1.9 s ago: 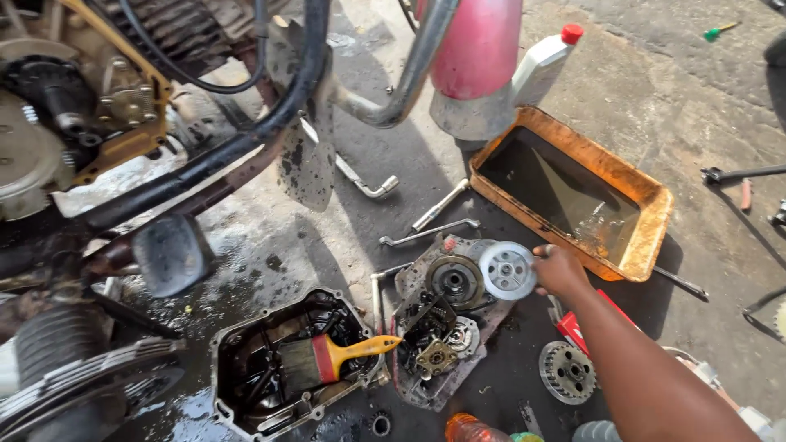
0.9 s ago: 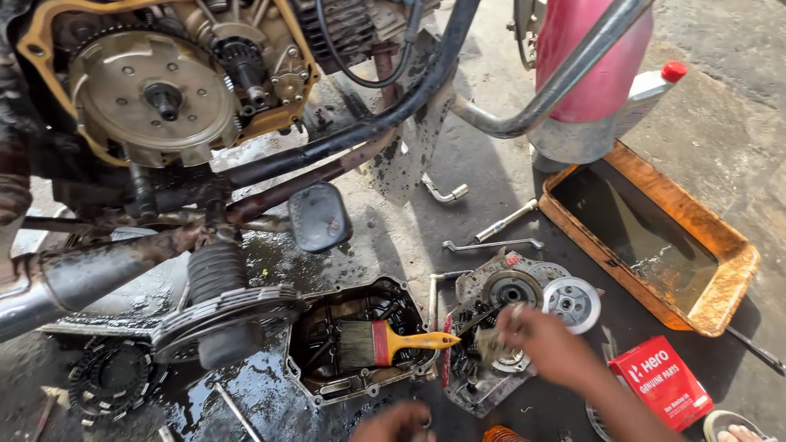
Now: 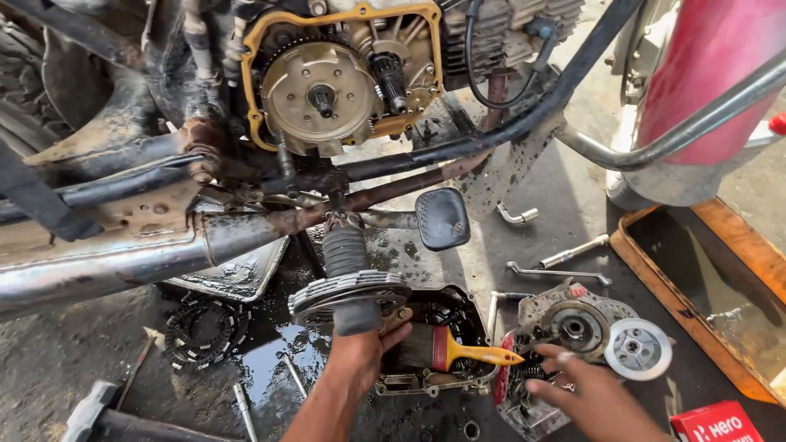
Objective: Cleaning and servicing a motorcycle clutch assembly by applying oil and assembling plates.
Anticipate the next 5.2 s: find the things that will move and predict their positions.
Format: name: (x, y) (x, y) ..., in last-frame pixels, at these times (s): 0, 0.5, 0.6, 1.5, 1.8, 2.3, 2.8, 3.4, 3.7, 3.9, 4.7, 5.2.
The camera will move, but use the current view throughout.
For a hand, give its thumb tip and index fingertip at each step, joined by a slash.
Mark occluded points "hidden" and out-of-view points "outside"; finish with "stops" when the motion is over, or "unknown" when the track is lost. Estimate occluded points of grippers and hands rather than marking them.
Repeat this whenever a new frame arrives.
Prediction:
small metal clutch lifter plate with bearing: (393, 320) (388, 329) (387, 332) (378, 332) (399, 315) (391, 315) (391, 321) (392, 328) (392, 331) (394, 329) (374, 320) (362, 318)
paintbrush with yellow handle and red band: (448, 350) (442, 334) (432, 333) (425, 319) (426, 342) (436, 323) (439, 323) (450, 333) (452, 330) (435, 328) (446, 334) (408, 362)
left hand: (378, 299)/(391, 296) (374, 306)/(388, 304) (373, 308)/(389, 311) (364, 303)/(389, 308) (375, 292)/(413, 302) (380, 292)/(417, 310) (382, 298)/(416, 313) (386, 293)/(420, 304) (381, 298)/(412, 309) (383, 293)/(416, 302) (372, 296)/(396, 300) (353, 297)/(368, 296)
right hand: (532, 381)/(542, 352) (469, 327)/(470, 320) (442, 331)/(442, 318) (439, 339)/(439, 329) (464, 348)/(461, 338) (476, 351)/(467, 337) (479, 348)/(472, 334) (470, 345)/(465, 332) (469, 346)/(463, 339) (462, 340)/(459, 323) (464, 338)/(461, 327) (421, 365)/(400, 348)

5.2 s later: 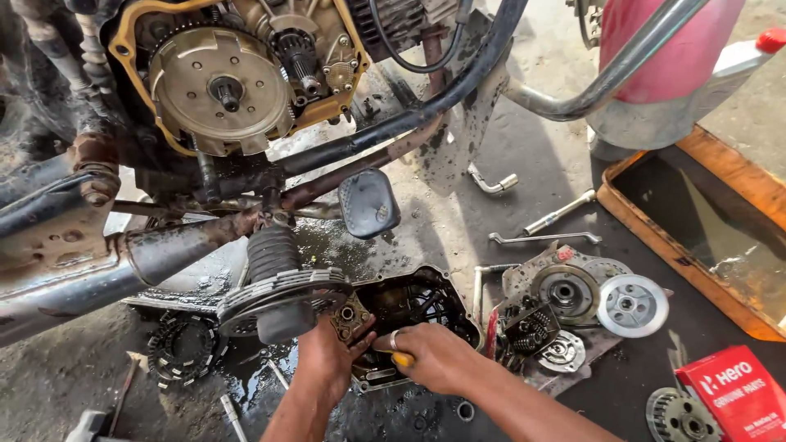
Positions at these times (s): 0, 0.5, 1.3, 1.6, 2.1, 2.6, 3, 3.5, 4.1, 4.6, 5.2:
small metal clutch lifter plate with bearing: (349, 317) (372, 321) (386, 313) hidden hidden hidden (369, 312) (383, 320) (365, 293) (357, 283) (373, 306)
paintbrush with yellow handle and red band: (397, 356) (431, 309) (419, 329) (424, 325) (432, 322) (422, 314) (430, 317) (433, 325) (418, 301) (380, 322) (411, 311)
left hand: (327, 300)/(343, 296) (345, 304)/(370, 294) (360, 279)/(406, 296) (368, 282)/(400, 307) (374, 281)/(392, 302) (367, 276)/(391, 289) (371, 280)/(394, 292) (380, 284)/(397, 303) (344, 273)/(361, 281) (323, 291)/(344, 281) (350, 285)/(385, 292)
right hand: (403, 359)/(381, 344) (427, 320)/(416, 296) (434, 340)/(428, 326) (434, 344)/(416, 310) (440, 321)/(432, 288) (436, 311)/(435, 279) (441, 309)/(435, 283) (438, 316)/(431, 290) (418, 308)/(410, 281) (377, 327)/(367, 310) (423, 320)/(412, 283)

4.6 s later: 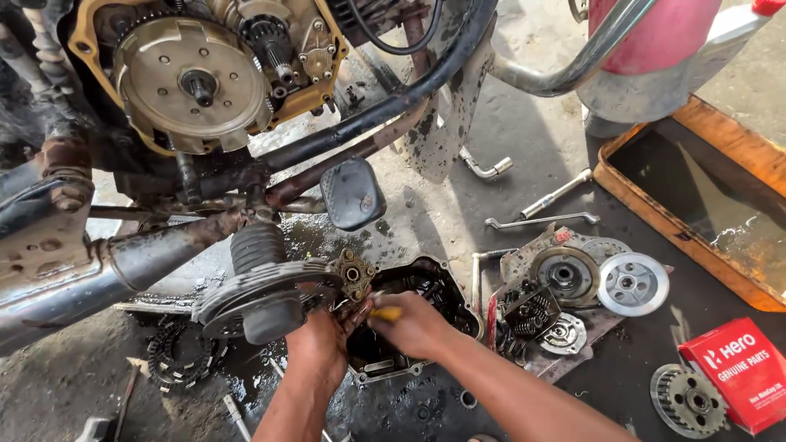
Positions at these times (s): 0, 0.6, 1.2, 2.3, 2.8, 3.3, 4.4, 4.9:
small metal clutch lifter plate with bearing: (352, 275) (370, 298) (387, 303) (380, 294) (380, 291) (386, 288) (408, 276) (402, 279)
paintbrush with yellow handle and red band: (378, 313) (407, 301) (427, 300) (455, 312) (462, 314) (460, 319) (445, 321) (443, 318)
plastic bottle of amber liquid with green cap: (550, 431) (550, 431) (550, 431) hidden hidden (658, 403) (511, 334) (497, 324)
left hand: (317, 284)/(339, 274) (345, 278)/(382, 283) (367, 279)/(397, 287) (382, 295)/(365, 278) (381, 288)/(368, 272) (387, 285)/(380, 266) (417, 268)/(407, 255) (414, 267)/(405, 259)
right hand: (375, 318)/(365, 302) (419, 310)/(407, 272) (434, 307)/(431, 288) (698, 441)/(716, 405) unknown

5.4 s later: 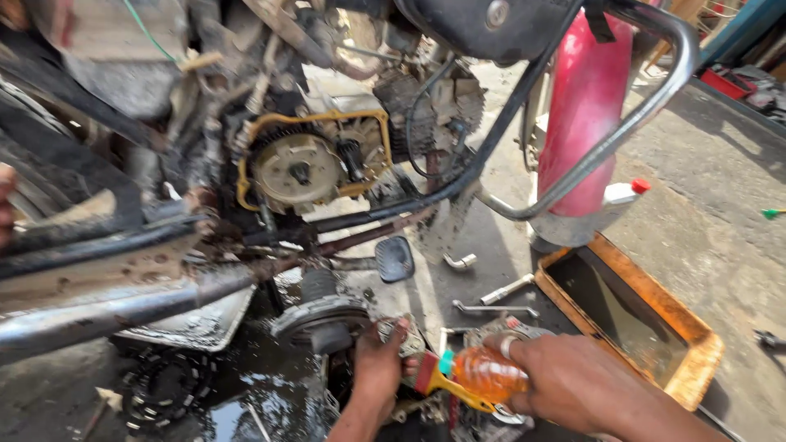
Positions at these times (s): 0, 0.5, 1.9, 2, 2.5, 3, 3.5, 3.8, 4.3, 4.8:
small metal clutch lifter plate with bearing: (399, 339) (399, 335) (392, 328) (397, 328) (404, 340) (391, 326) (396, 333) (402, 321) (406, 332) (411, 335)
plastic bottle of amber liquid with green cap: (490, 373) (486, 371) (488, 359) stops
right hand: (514, 402)/(490, 342) (509, 400)/(486, 336) (511, 396)/(485, 332) (508, 395)/(483, 331) (508, 391)/(483, 327) (509, 394)/(486, 331) stops

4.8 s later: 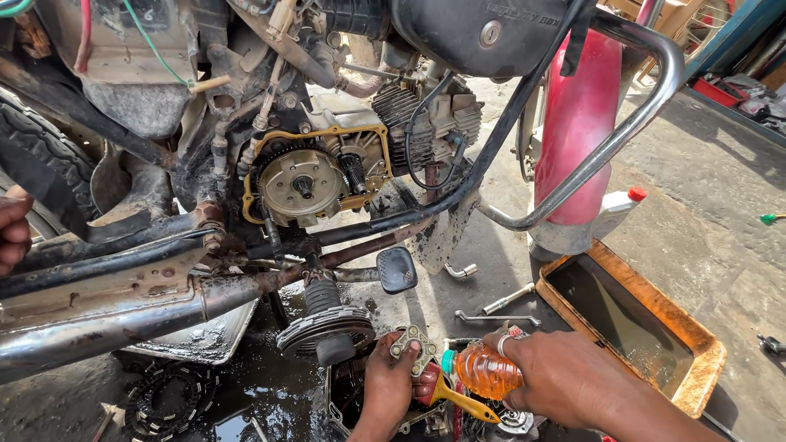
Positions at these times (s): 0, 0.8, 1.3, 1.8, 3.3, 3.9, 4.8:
small metal clutch lifter plate with bearing: (414, 347) (414, 346) (412, 345) (403, 328) (398, 349) (405, 356) (405, 352)
paintbrush with yellow handle and red band: (437, 387) (436, 390) (435, 387) (434, 385) (449, 386) stops
plastic bottle of amber liquid with green cap: (490, 371) (491, 372) (492, 370) (491, 370) (506, 367) (509, 365) (503, 380)
left hand: (416, 344)/(404, 338) (411, 343)/(400, 336) (412, 344)/(400, 333) (404, 332)/(396, 321) (398, 311)/(403, 353) (406, 316)/(416, 344) (401, 315)/(413, 341)
right hand: (514, 405)/(489, 344) (515, 405)/(491, 344) (514, 404)/(491, 340) (513, 399)/(486, 332) (535, 406)/(502, 335) (537, 399)/(501, 325) (530, 412)/(493, 342)

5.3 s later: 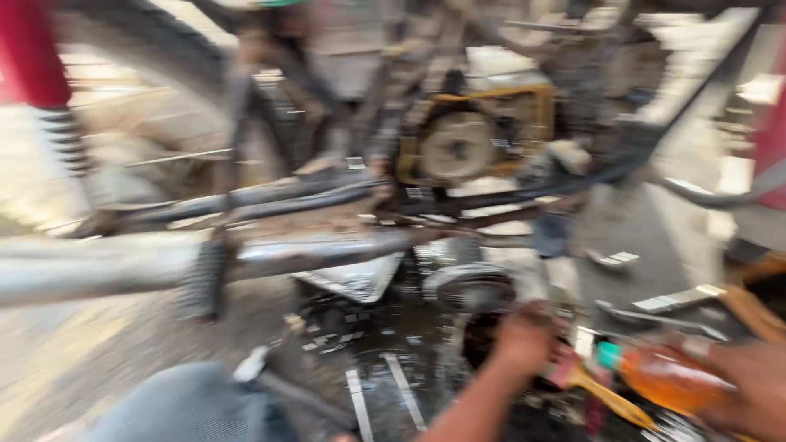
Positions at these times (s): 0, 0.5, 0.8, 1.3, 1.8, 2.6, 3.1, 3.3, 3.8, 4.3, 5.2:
small metal clutch lifter plate with bearing: (549, 322) (584, 321) (569, 326) (576, 325) (570, 311) (560, 311) (555, 311) (553, 311) (561, 319) (573, 327) (583, 315)
paintbrush with yellow handle and red band: (572, 373) (591, 381) (576, 376) (589, 378) (589, 371) (594, 377) (598, 381) (599, 382) stops
plastic bottle of amber liquid with green cap: (673, 379) (686, 370) (670, 364) (699, 380) outside (765, 291) outside (762, 376) (719, 382) (716, 373) outside
left hand: (560, 330)/(557, 317) (592, 328)/(580, 314) (562, 334)/(560, 312) (560, 327)/(562, 308) (575, 328)/(557, 300) unknown
right hand: (671, 404)/(679, 364) (614, 383)/(597, 331) (695, 402)/(695, 344) (724, 425)/(725, 368) outside (756, 303)/(750, 238) (776, 390)/(765, 310) (776, 423)/(751, 331) (747, 425)/(720, 340) (737, 418)/(720, 341) (782, 374)/(778, 303)

